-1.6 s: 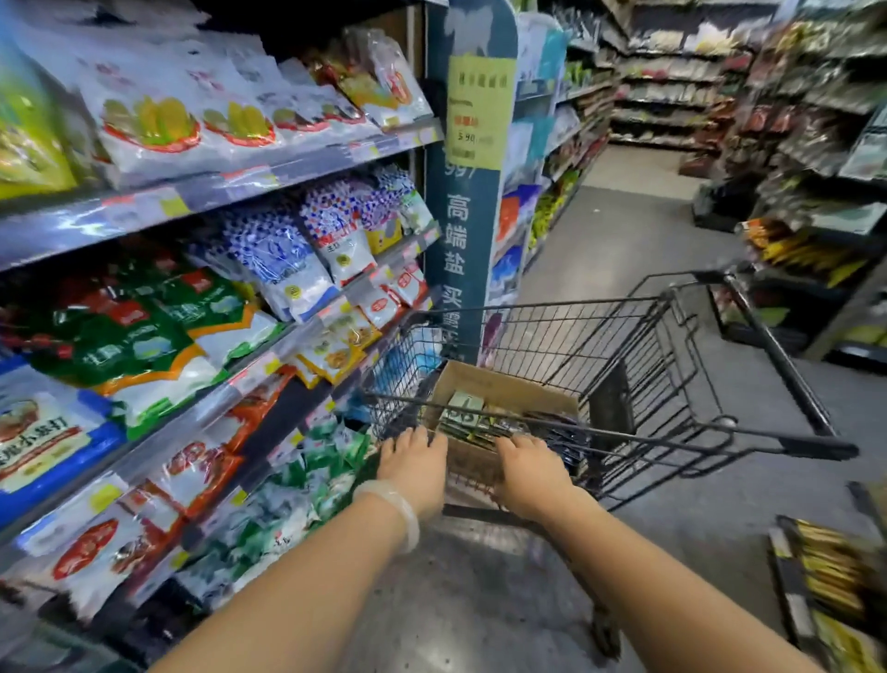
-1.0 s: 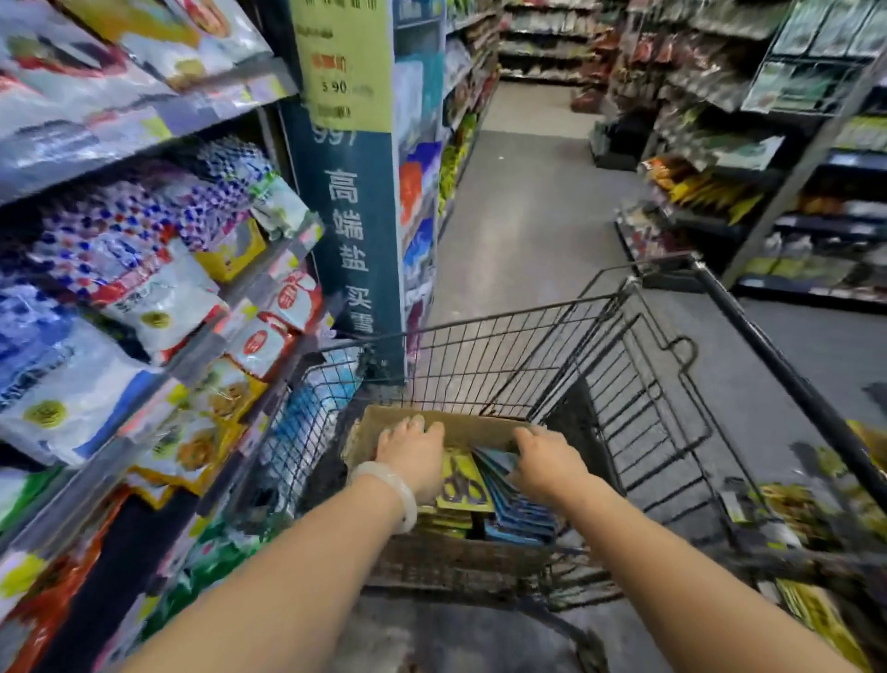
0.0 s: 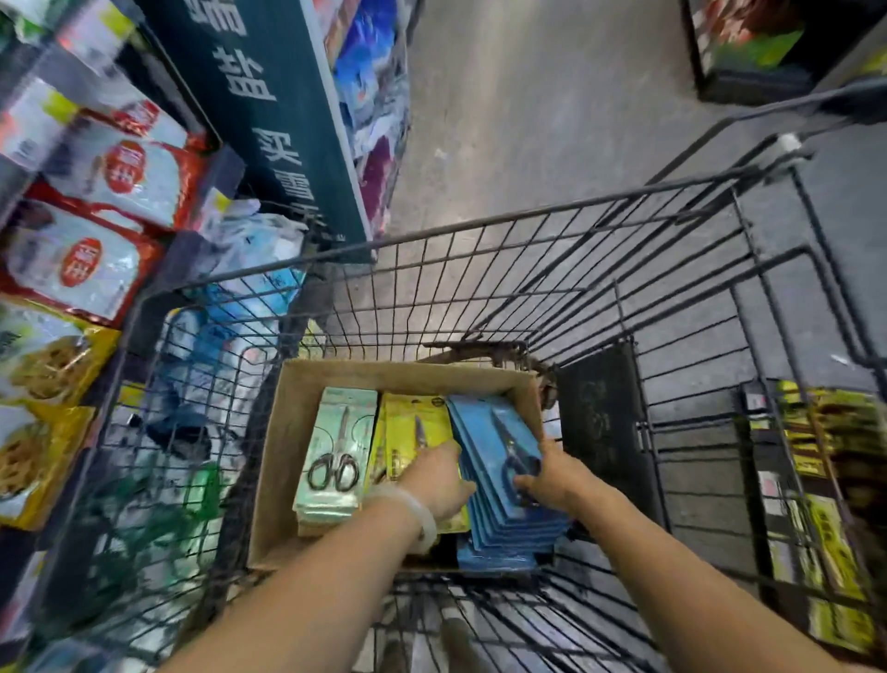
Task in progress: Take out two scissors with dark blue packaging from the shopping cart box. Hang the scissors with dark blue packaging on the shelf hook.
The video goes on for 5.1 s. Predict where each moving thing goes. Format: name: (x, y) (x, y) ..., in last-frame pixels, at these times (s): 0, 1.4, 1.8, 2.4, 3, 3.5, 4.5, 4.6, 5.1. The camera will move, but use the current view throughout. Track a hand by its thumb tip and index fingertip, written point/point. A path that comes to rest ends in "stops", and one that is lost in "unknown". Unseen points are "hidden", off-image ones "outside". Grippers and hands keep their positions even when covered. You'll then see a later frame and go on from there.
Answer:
scissors in blue packaging: (504, 452) (385, 453) (378, 448) (342, 438) (153, 536) outside hidden hidden hidden
scissors in blue packaging: hidden (487, 463) (485, 460) (430, 470) (285, 501) outside hidden hidden hidden
left hand: (476, 479)/(460, 453) (378, 467)/(372, 455) (368, 472)/(368, 456) (327, 463)/(319, 449) (161, 574)/(144, 544) outside unknown
right hand: (511, 477)/(536, 452) (499, 453)/(525, 452) (492, 486)/(544, 467) (446, 506)/(472, 488) (358, 551)/(369, 483) outside unknown

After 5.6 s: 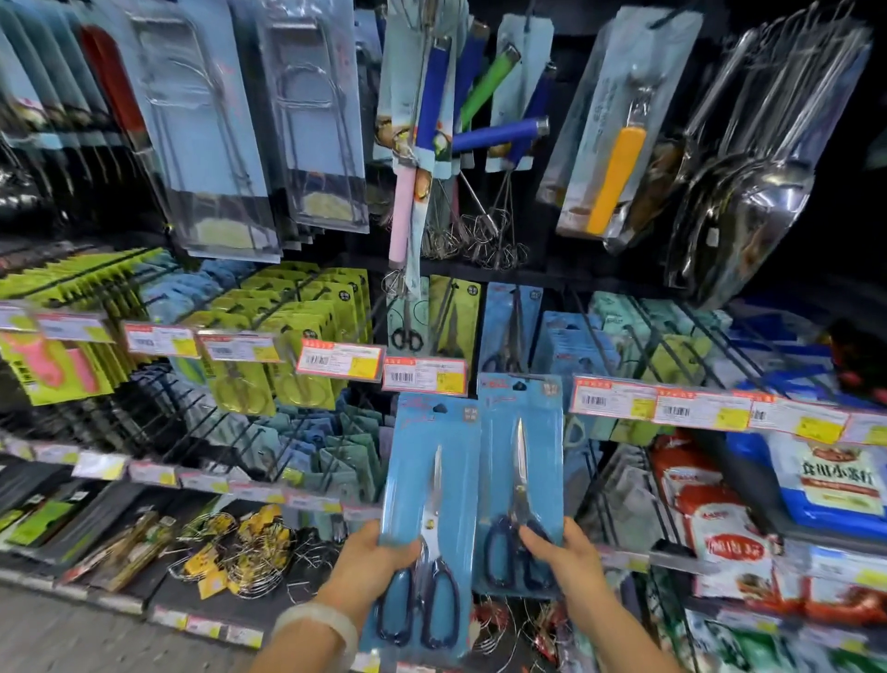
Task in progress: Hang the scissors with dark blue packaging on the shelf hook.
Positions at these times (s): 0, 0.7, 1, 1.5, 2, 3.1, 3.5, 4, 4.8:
scissors in blue packaging: (428, 522) (424, 490) (427, 494) (462, 494) (506, 477) (496, 421) (495, 416) (499, 415) (537, 448)
scissors in blue packaging: (520, 483) (512, 465) (509, 445) (522, 423) (522, 423) hidden hidden hidden hidden
left hand: (425, 545)/(418, 532) (433, 522)/(416, 500) (420, 529)/(416, 509) (450, 534)/(453, 515) (488, 502)/(490, 499) (486, 452)/(485, 456) (485, 440)/(474, 445) (487, 431)/(467, 432) outside
right hand: (515, 532)/(528, 519) (499, 509)/(515, 497) (513, 460)/(533, 478) (475, 517)/(479, 501) (522, 503)/(524, 492) (515, 452)/(519, 456) (525, 434)/(535, 435) (525, 456)/(537, 456) outside

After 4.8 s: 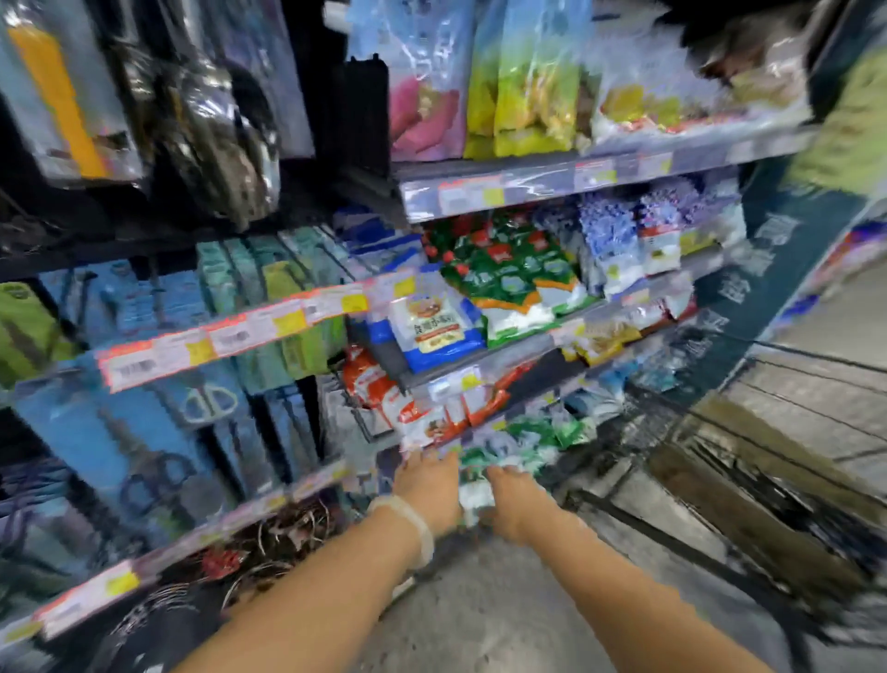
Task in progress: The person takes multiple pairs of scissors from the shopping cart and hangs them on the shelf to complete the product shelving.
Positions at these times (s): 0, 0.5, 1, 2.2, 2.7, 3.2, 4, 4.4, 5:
scissors in blue packaging: hidden hidden outside (838, 517) (831, 488) (815, 449) (786, 440) (781, 440) (771, 404)
scissors in blue packaging: hidden hidden hidden hidden hidden (878, 472) (842, 513) (831, 503) (825, 461)
left hand: (454, 501)/(444, 461) (782, 513)/(776, 476) (842, 432)/(827, 407) (840, 491)/(816, 487) (834, 473)/(807, 470) (826, 453)/(809, 452) (793, 445)/(783, 438) (792, 444)/(778, 437) (776, 414)/(773, 404)
right hand: (476, 504)/(486, 471) (802, 529)/(818, 508) (878, 440)/outside (847, 517)/(872, 532) (836, 493)/(836, 509) (830, 466)/(842, 466) (831, 518)/(861, 545) (818, 501)/(841, 537) (829, 473)/(826, 471)

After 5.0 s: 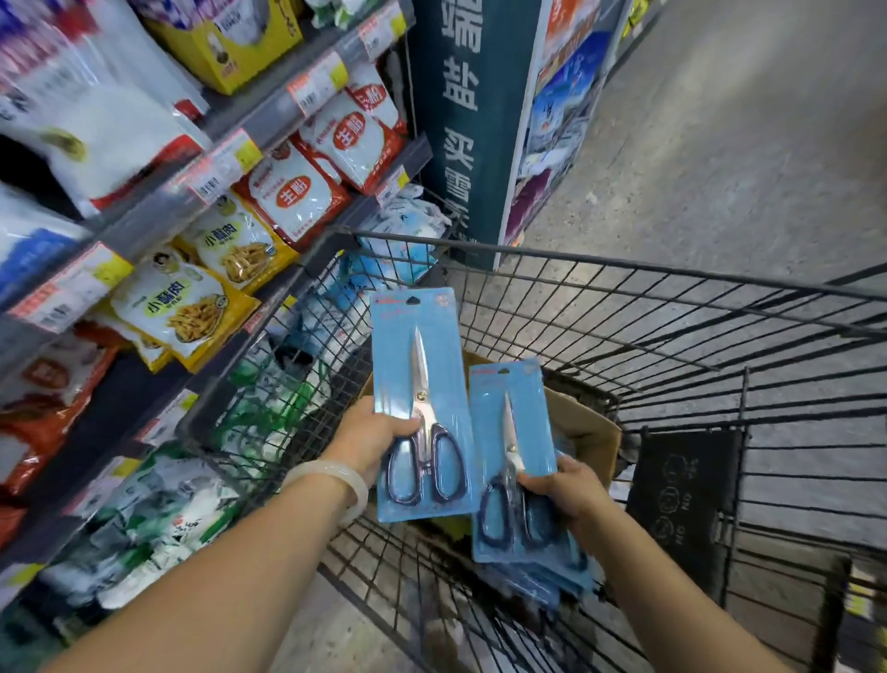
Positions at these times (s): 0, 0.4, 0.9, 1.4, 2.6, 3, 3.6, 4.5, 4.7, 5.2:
scissors in blue packaging: (420, 402) (178, 451) hidden hidden hidden hidden hidden hidden hidden hidden
scissors in blue packaging: (513, 461) (343, 402) hidden hidden hidden hidden hidden hidden hidden hidden
left hand: (419, 428)/(416, 408) (190, 487)/(180, 449) unknown
right hand: (516, 482)/(521, 466) (366, 425)/(375, 397) outside unknown

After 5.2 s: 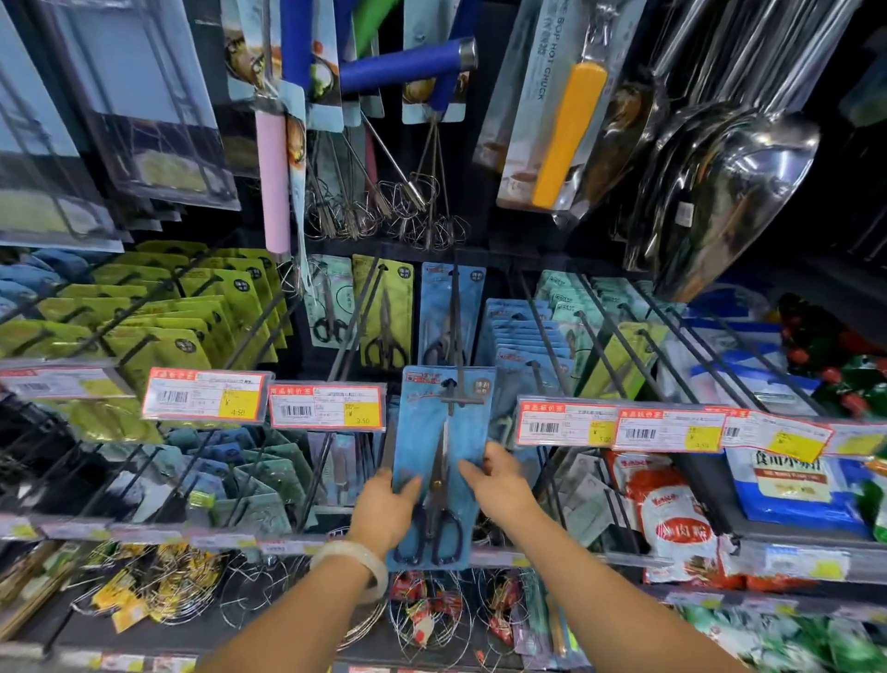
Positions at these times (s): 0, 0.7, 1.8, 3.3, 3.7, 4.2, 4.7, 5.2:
scissors in blue packaging: (441, 465) (449, 419) hidden hidden hidden hidden hidden hidden
left hand: (416, 477)/(411, 480) (427, 437)/(393, 431) outside outside outside outside outside outside
right hand: (455, 462)/(464, 462) (461, 429)/(487, 437) outside outside outside outside outside outside

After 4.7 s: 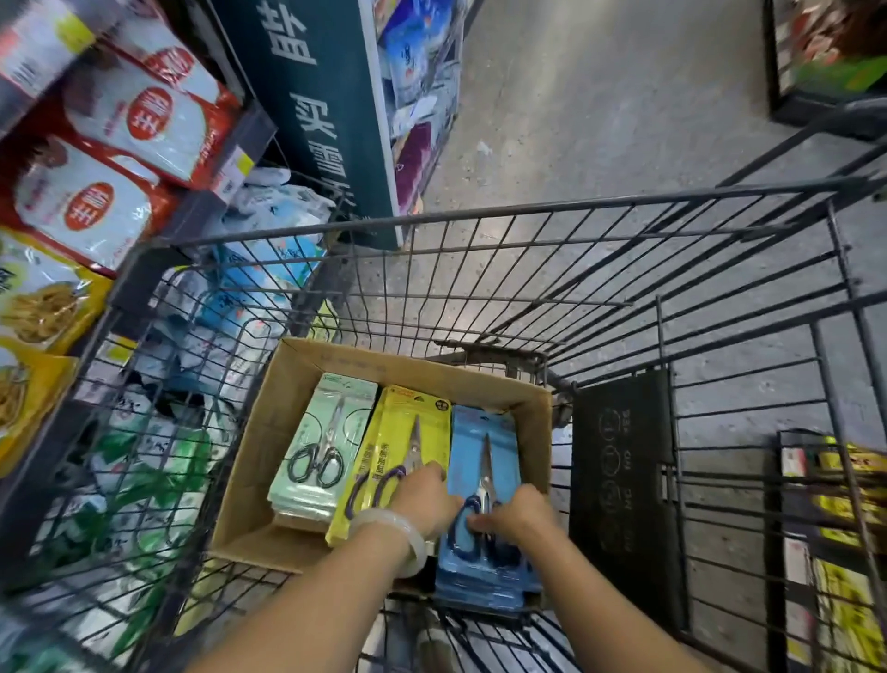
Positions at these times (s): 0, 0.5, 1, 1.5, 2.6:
scissors in blue packaging: (484, 486) (485, 482) (427, 440) (380, 441) (334, 440)
scissors in blue packaging: hidden hidden (497, 456) (495, 492) (482, 494)
left hand: (460, 493)/(441, 469) (467, 488)/(443, 471) (426, 483)/(426, 465) (387, 479)/(382, 457) (335, 489)/(321, 468)
right hand: (457, 518)/(512, 503) (473, 503)/(513, 490) (426, 500)/(426, 468) (481, 507)/(515, 490) (493, 515)/(496, 502)

